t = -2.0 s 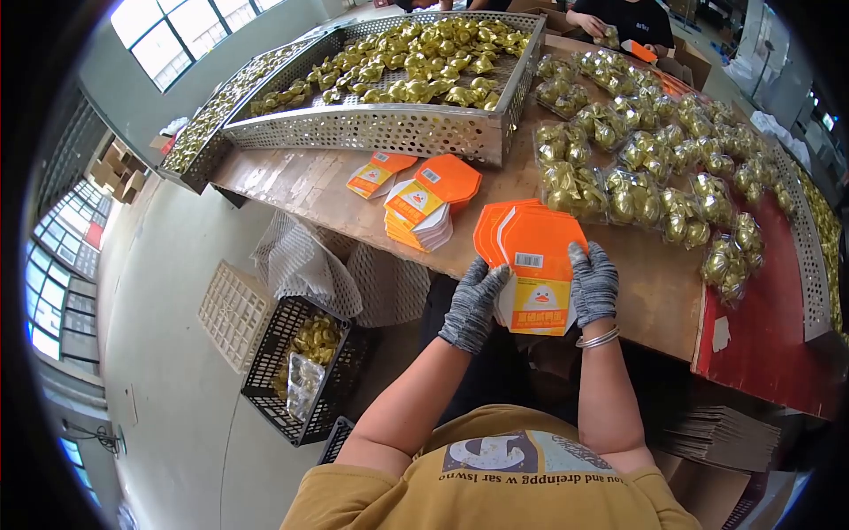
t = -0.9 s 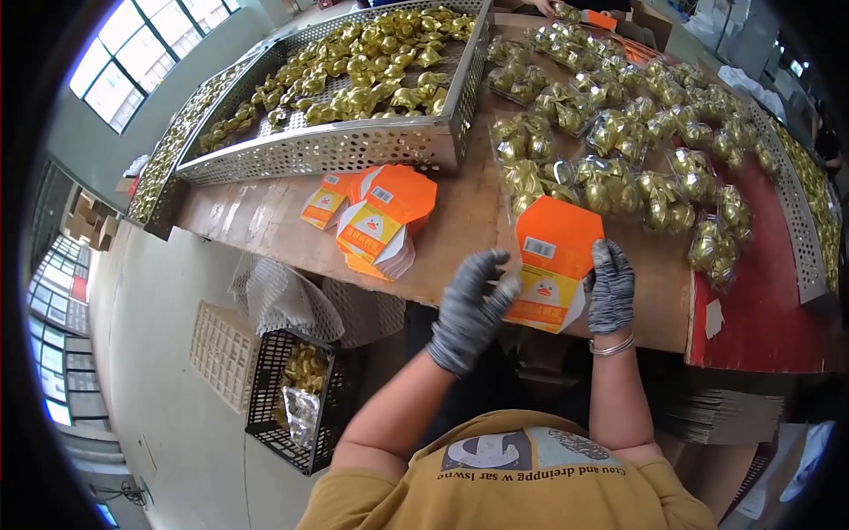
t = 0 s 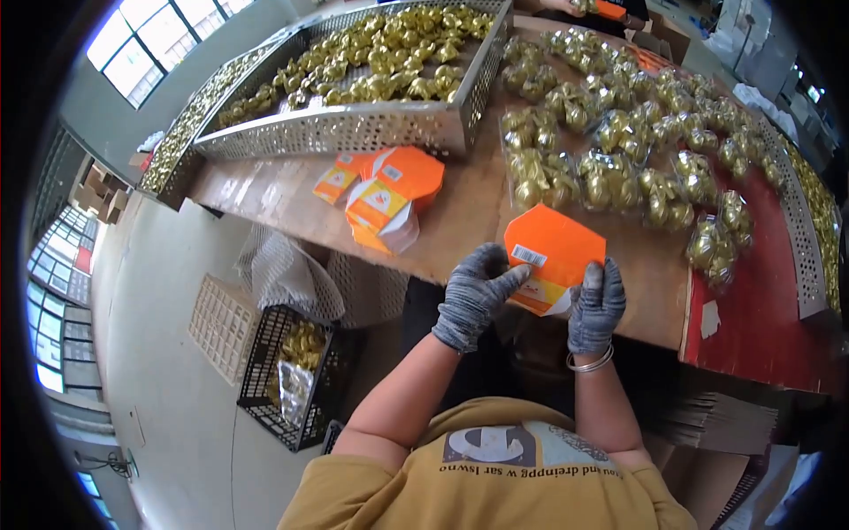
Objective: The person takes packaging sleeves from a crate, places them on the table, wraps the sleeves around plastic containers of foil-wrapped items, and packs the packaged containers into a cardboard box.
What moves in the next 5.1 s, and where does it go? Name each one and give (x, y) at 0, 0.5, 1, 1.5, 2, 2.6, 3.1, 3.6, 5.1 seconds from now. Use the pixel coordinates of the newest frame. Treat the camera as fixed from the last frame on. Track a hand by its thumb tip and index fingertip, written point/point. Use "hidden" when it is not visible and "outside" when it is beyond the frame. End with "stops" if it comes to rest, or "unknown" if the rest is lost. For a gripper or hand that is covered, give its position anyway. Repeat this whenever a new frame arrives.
orange duck-print packaging sleeve: (550, 260) (505, 357) (510, 374) (427, 362) (401, 357) (390, 367) (423, 365) (445, 361) (513, 330)
left hand: (530, 274)/(520, 259) (538, 384)/(535, 368) (488, 377)/(484, 356) (399, 357)/(401, 335) (383, 351)/(388, 335) (371, 359)/(372, 346) (394, 357)/(392, 345) (416, 349)/(419, 341) (483, 302)/(492, 302)
right hand: (588, 265)/(584, 266) (530, 393)/(541, 337) (524, 377)/(533, 327) (440, 414)/(469, 361) (409, 407)/(440, 363) (394, 409)/(418, 363) (434, 401)/(447, 358) (452, 396)/(467, 360) (524, 366)/(537, 333)

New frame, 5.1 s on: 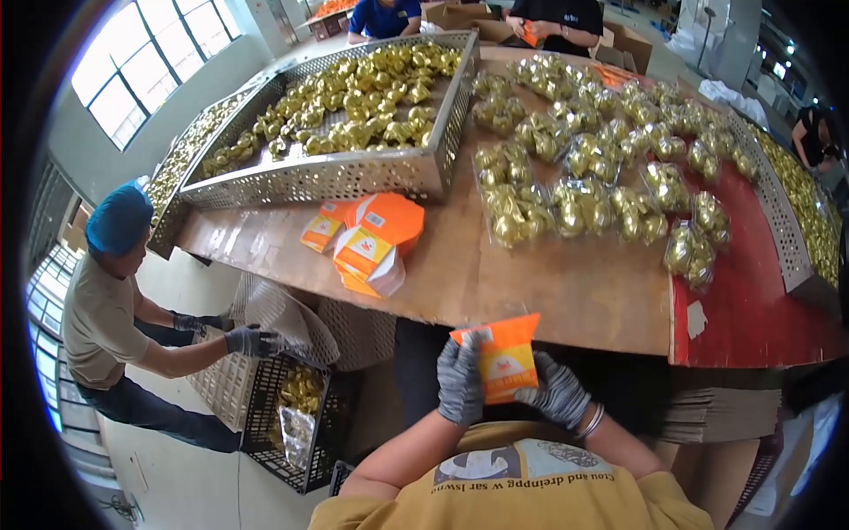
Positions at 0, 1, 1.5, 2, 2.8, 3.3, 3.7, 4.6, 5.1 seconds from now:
orange duck-print packaging sleeve: (503, 358) (480, 310) (491, 330) (499, 344) (512, 367) (543, 381) (542, 374) (527, 374) (526, 384)
clear container of gold foil items: (517, 215) (492, 215) (489, 243) (521, 286) (561, 297) (555, 295) (546, 290) (523, 284) (547, 303)
left hand: (471, 335)/(481, 334) (460, 270)/(455, 255) (481, 290)/(487, 289) (502, 331)/(488, 327) (517, 334)/(507, 313) (529, 347)/(530, 335) (531, 348)/(510, 311) (510, 347)/(489, 311) (521, 363)/(499, 312)
right hand: (518, 390)/(526, 358) (499, 202)/(522, 217) (505, 254)/(519, 239) (541, 300)/(554, 286) (586, 321)/(600, 272) (591, 318)/(603, 260) (586, 290)/(597, 266) (546, 272)/(551, 266) (576, 316)/(562, 274)

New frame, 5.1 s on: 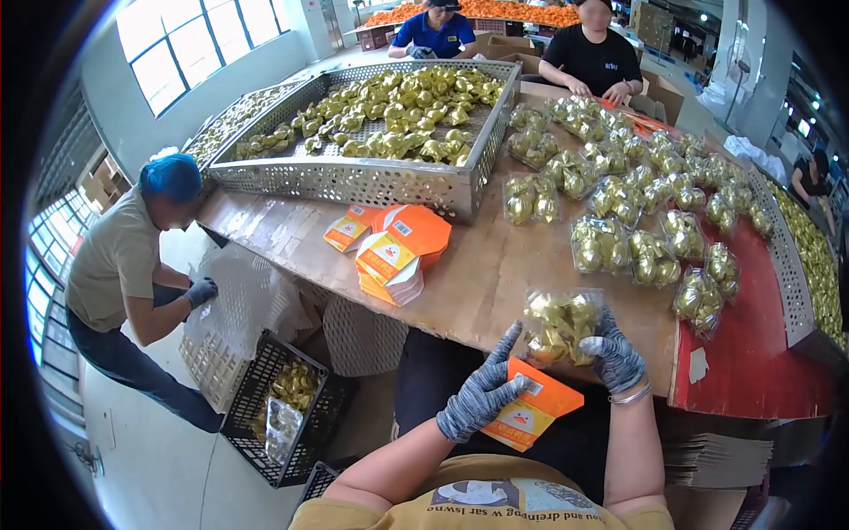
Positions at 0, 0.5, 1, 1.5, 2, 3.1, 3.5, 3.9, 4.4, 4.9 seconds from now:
orange duck-print packaging sleeve: (529, 405) (502, 370) (516, 383) (527, 384) (536, 386) (524, 377) (516, 380) (517, 380) (525, 375) (530, 371)
clear container of gold foil items: (561, 327) (617, 357) (578, 395) (578, 389) (589, 391) (580, 389) (580, 389) (577, 392) (580, 387) (582, 383)
left hand: (527, 383)/(512, 332) (482, 331)/(497, 326) (506, 343)/(515, 333) (514, 374)/(516, 334) (519, 368)/(523, 355) (510, 341)/(515, 321) (509, 371)/(486, 315) (503, 377)/(506, 351) (509, 372)/(517, 347) (511, 360)/(521, 341)
right hand: (587, 343)/(577, 303) (647, 369)/(632, 340) (610, 396)/(591, 358) (610, 385)/(584, 358) (621, 390)/(594, 357) (596, 397)/(600, 352) (602, 392)/(597, 355) (600, 392)/(592, 357) (593, 401)/(604, 351) (591, 395)/(606, 348)

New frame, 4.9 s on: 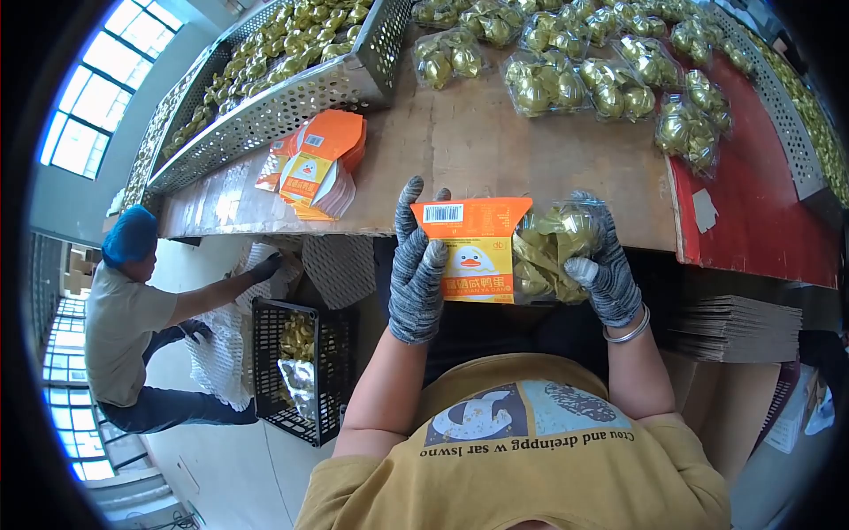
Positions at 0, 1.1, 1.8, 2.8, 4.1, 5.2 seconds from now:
orange duck-print packaging sleeve: (475, 249) (476, 255) (445, 209) (502, 102) (512, 131) (603, 285)
clear container of gold foil items: (552, 250) (558, 259) (541, 231) (510, 143) (517, 152) (586, 293)
left hand: (445, 242)/(453, 214) (450, 245)/(454, 212) (394, 218)/(375, 199) (466, 131)/(471, 98) (485, 160)/(472, 125) (585, 306)/(594, 230)
right hand: (568, 264)/(577, 198) (578, 274)/(582, 203) (554, 253)/(568, 176) (527, 179)/(559, 98) (536, 170)/(550, 119) (591, 337)/(658, 285)

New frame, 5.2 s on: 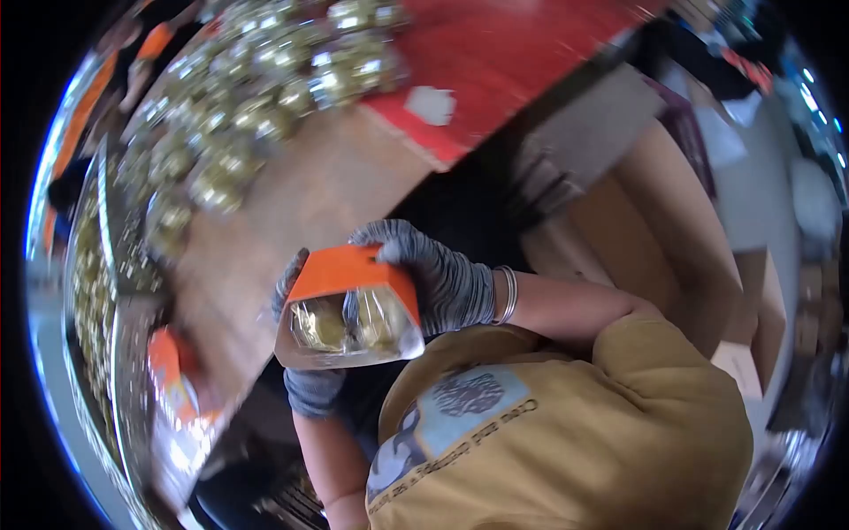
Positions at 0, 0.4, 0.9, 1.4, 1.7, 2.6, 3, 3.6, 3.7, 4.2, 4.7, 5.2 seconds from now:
orange duck-print packaging sleeve: (350, 305) (668, 200) (616, 190) stops
clear container of gold foil items: (348, 322) (681, 198) hidden hidden hidden hidden hidden hidden hidden hidden hidden hidden
orange duck-print packaging sleeve: hidden hidden hidden (162, 371) (169, 368) (255, 290) (275, 278) (329, 319) (313, 319) (301, 316) (286, 307) (286, 312)
left hand: (371, 322)/(315, 263) (460, 291)/(460, 243) (309, 308)/(295, 283) (168, 373)/(158, 390) (193, 373)/(168, 382) (298, 299)/(236, 288) (308, 326)/(225, 302) (280, 326)/(268, 315) (272, 323)/(264, 316) (252, 324)/(253, 315) (243, 302)/(249, 290) (248, 305)/(251, 296)
right hand: (394, 343)/(384, 256) (685, 213)/(665, 198) (610, 180)/(622, 188) (583, 158)/(595, 156) (623, 126)/(629, 123) (270, 316)/(234, 225) (280, 261)/(266, 206) (345, 280)/(327, 268) (340, 302)/(320, 276) (340, 359)/(310, 293) (311, 318)/(303, 297) (373, 64)/(385, 23)

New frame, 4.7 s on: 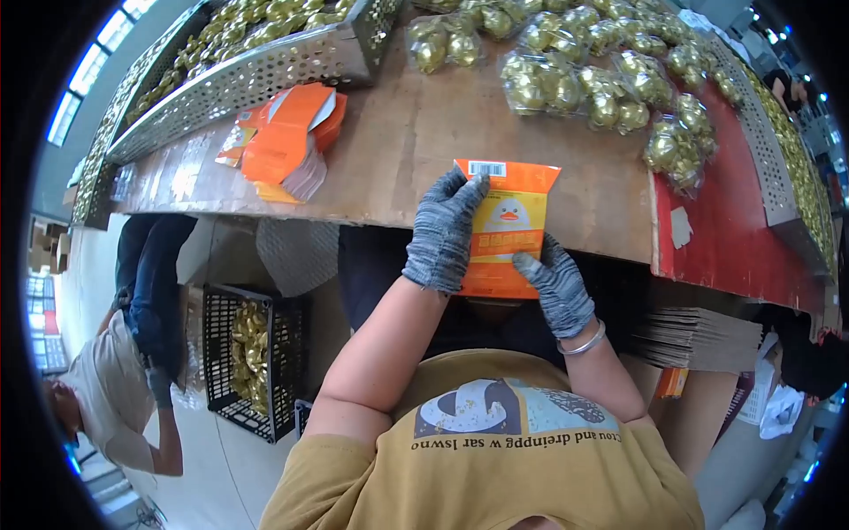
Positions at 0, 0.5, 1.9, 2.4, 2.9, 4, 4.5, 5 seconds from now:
orange duck-print packaging sleeve: (504, 225) (508, 231) (582, 226) (572, 274) (582, 287) (523, 277) (505, 263) (488, 253)
clear container of gold foil items: (674, 154) (675, 153) (594, 181) (589, 204) (600, 197) (557, 176) (559, 174) (570, 185)
left hand: (484, 180)/(491, 177) (491, 188)/(492, 185) (593, 205)/(604, 163) (568, 254)/(581, 230) (569, 289)/(589, 264) (522, 271)/(534, 247) (522, 250)/(505, 237) (491, 216)/(492, 187)
right hand: (514, 257)/(513, 234) (695, 174)/(719, 161) (634, 212)/(623, 220) (638, 231)/(625, 209) (629, 223)/(606, 206) (578, 226)/(587, 215) (605, 167)/(596, 161) (617, 190)/(606, 187)

